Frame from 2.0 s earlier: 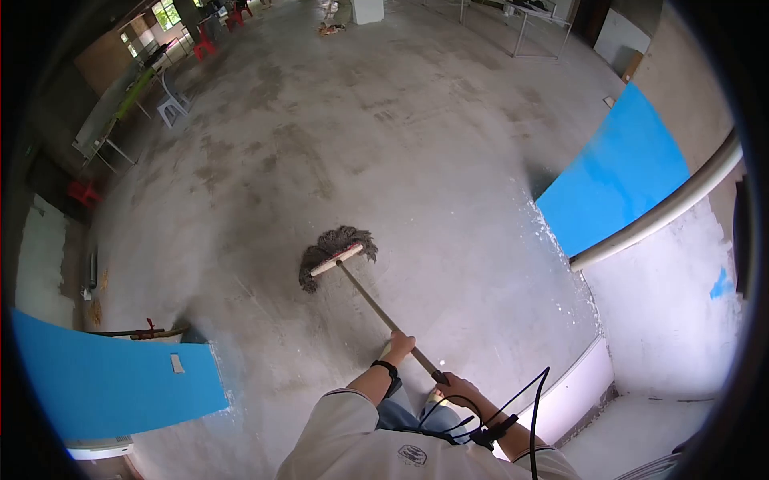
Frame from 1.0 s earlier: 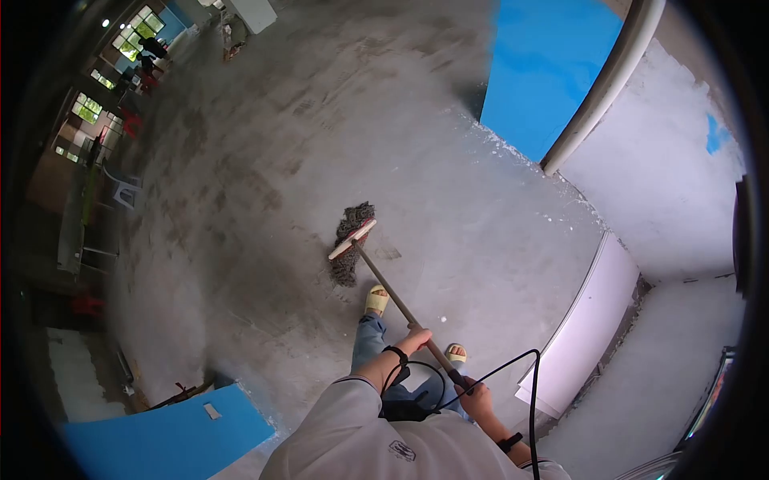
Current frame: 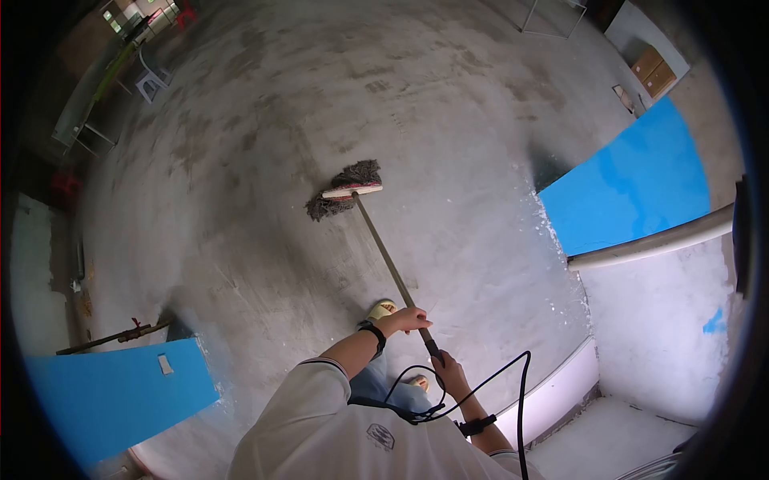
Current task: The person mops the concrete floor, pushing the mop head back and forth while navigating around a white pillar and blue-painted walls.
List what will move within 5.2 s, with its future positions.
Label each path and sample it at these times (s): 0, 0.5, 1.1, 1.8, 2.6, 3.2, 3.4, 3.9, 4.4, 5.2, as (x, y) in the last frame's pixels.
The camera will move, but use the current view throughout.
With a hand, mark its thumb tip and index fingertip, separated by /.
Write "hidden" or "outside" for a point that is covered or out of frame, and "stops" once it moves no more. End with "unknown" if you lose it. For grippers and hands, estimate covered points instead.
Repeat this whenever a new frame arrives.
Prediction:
string mop with long handle: (376, 238) (421, 350) (381, 255) (372, 232) (459, 436) (423, 372) (403, 350) (410, 380) (455, 455) (480, 440)
left hand: (433, 324)/(423, 325) (462, 423)/(454, 424) (407, 338)/(407, 335) (419, 314)/(435, 305) outside/(476, 479) (442, 428)/(449, 419) (423, 404)/(429, 398) (442, 431)/(448, 425) outside outside
right hand: (433, 360)/(438, 356) (462, 460)/(468, 444) (409, 378)/(414, 356) (437, 343)/(440, 315) outside (461, 459)/(470, 446) (444, 443)/(449, 427) (457, 467)/(464, 451) outside outside

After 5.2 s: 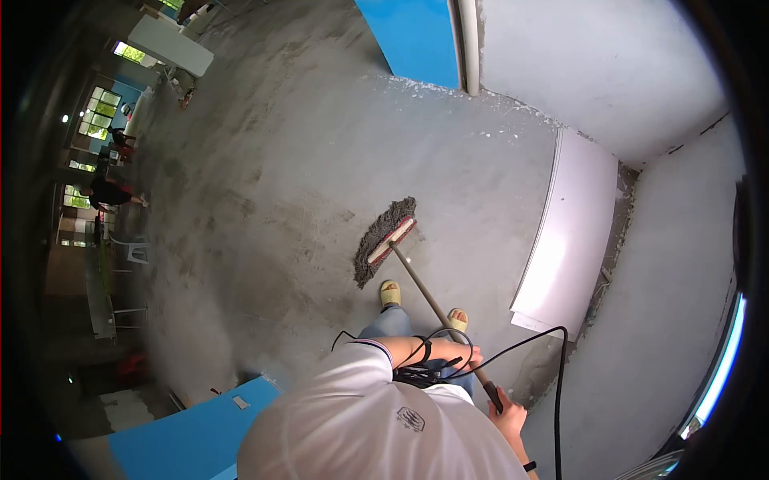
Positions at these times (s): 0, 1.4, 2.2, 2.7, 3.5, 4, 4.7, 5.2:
string mop with long handle: (419, 283) (380, 189) (302, 153) (253, 156) (310, 164) (250, 152) (242, 148) (318, 131)
left hand: (465, 369)/(470, 366) (430, 236)/(436, 207) (371, 177)/(368, 169) (303, 172)/(299, 161) (364, 186)/(369, 180) (293, 165)/(291, 152) (274, 137)/(274, 139) (395, 121)/(395, 133)
right hand: (489, 405)/(498, 389) (499, 252)/(498, 240) (369, 170)/(369, 160) (293, 171)/(297, 163) (394, 185)/(395, 178) (289, 154)/(289, 147) (285, 145)/(294, 144) (394, 113)/(402, 114)

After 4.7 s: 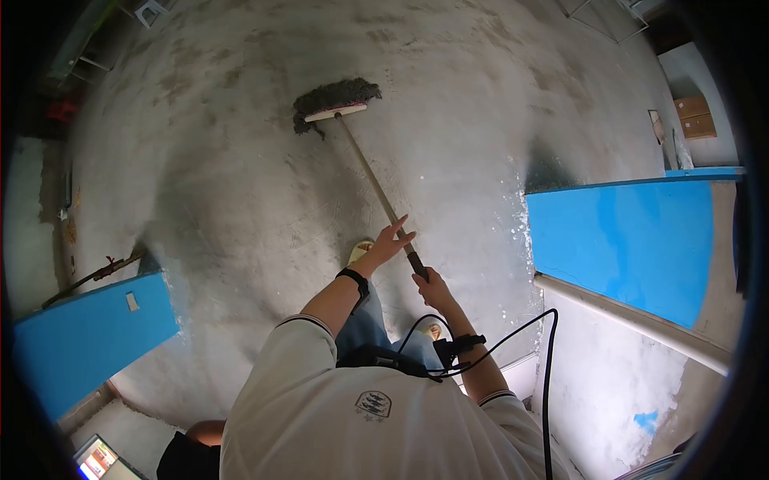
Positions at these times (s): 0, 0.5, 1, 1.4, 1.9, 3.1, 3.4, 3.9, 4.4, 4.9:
string mop with long handle: (363, 161) (448, 284) (466, 311) (453, 315) (453, 309) (462, 213) (438, 154) (462, 216) (501, 306) (516, 246)
left hand: (414, 237)/(408, 216) (487, 361)/(476, 350) (482, 371)/(478, 366) (481, 353)/(479, 347) (481, 362)/(477, 348) (482, 282)/(474, 261) (471, 234)/(461, 216) (502, 308)/(496, 302) (513, 395)/(502, 394) (522, 315)/(517, 311)
right hand: (414, 276)/(419, 273) (492, 395)/(494, 390) (488, 414)/(491, 406) (486, 409)/(490, 403) (493, 418)/(498, 407) (488, 324)/(489, 317) (465, 255)/(465, 258) (496, 331)/(496, 330) (498, 418)/(495, 411) (526, 346)/(522, 342)

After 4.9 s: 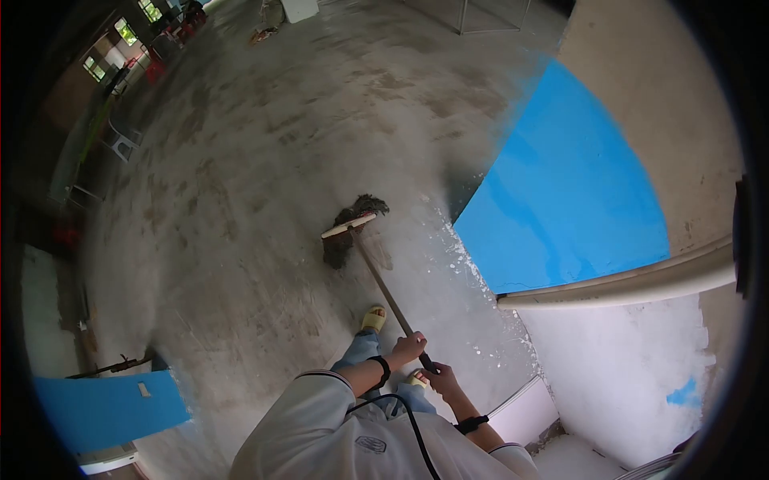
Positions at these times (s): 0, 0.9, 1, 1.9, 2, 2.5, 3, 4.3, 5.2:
string mop with long handle: (376, 275) (364, 253) (378, 271) (400, 263) (389, 248) (348, 203) (384, 293) (414, 340) (424, 394)
left hand: (423, 341)/(420, 338) (428, 332)/(403, 321) (442, 353)/(419, 345) (449, 317)/(428, 306) (439, 300)/(418, 288) (402, 257)/(403, 246) (449, 366)/(440, 366) (453, 398)/(450, 396) (476, 455)/(465, 452)
right hand: (419, 370)/(421, 368) (424, 358)/(424, 361) (440, 381)/(440, 381) (471, 375)/(477, 358) (460, 353)/(465, 336) (410, 284)/(411, 272) (447, 397)/(453, 383) (459, 432)/(460, 420) outside/(480, 467)

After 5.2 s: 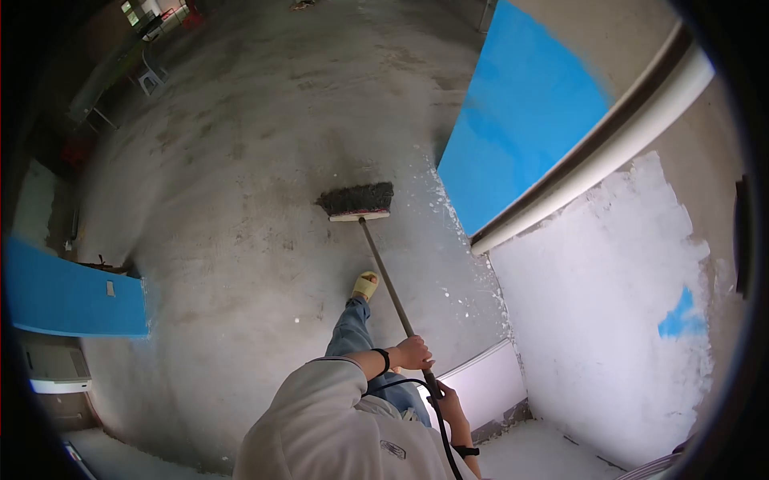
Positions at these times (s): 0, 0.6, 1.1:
string mop with long handle: (381, 266) (396, 345) (306, 258)
left hand: (432, 364)/(419, 361) (442, 431)/(431, 424) (335, 320)/(334, 316)
right hand: (428, 399)/(435, 382) (451, 475)/(454, 458) (337, 370)/(342, 351)

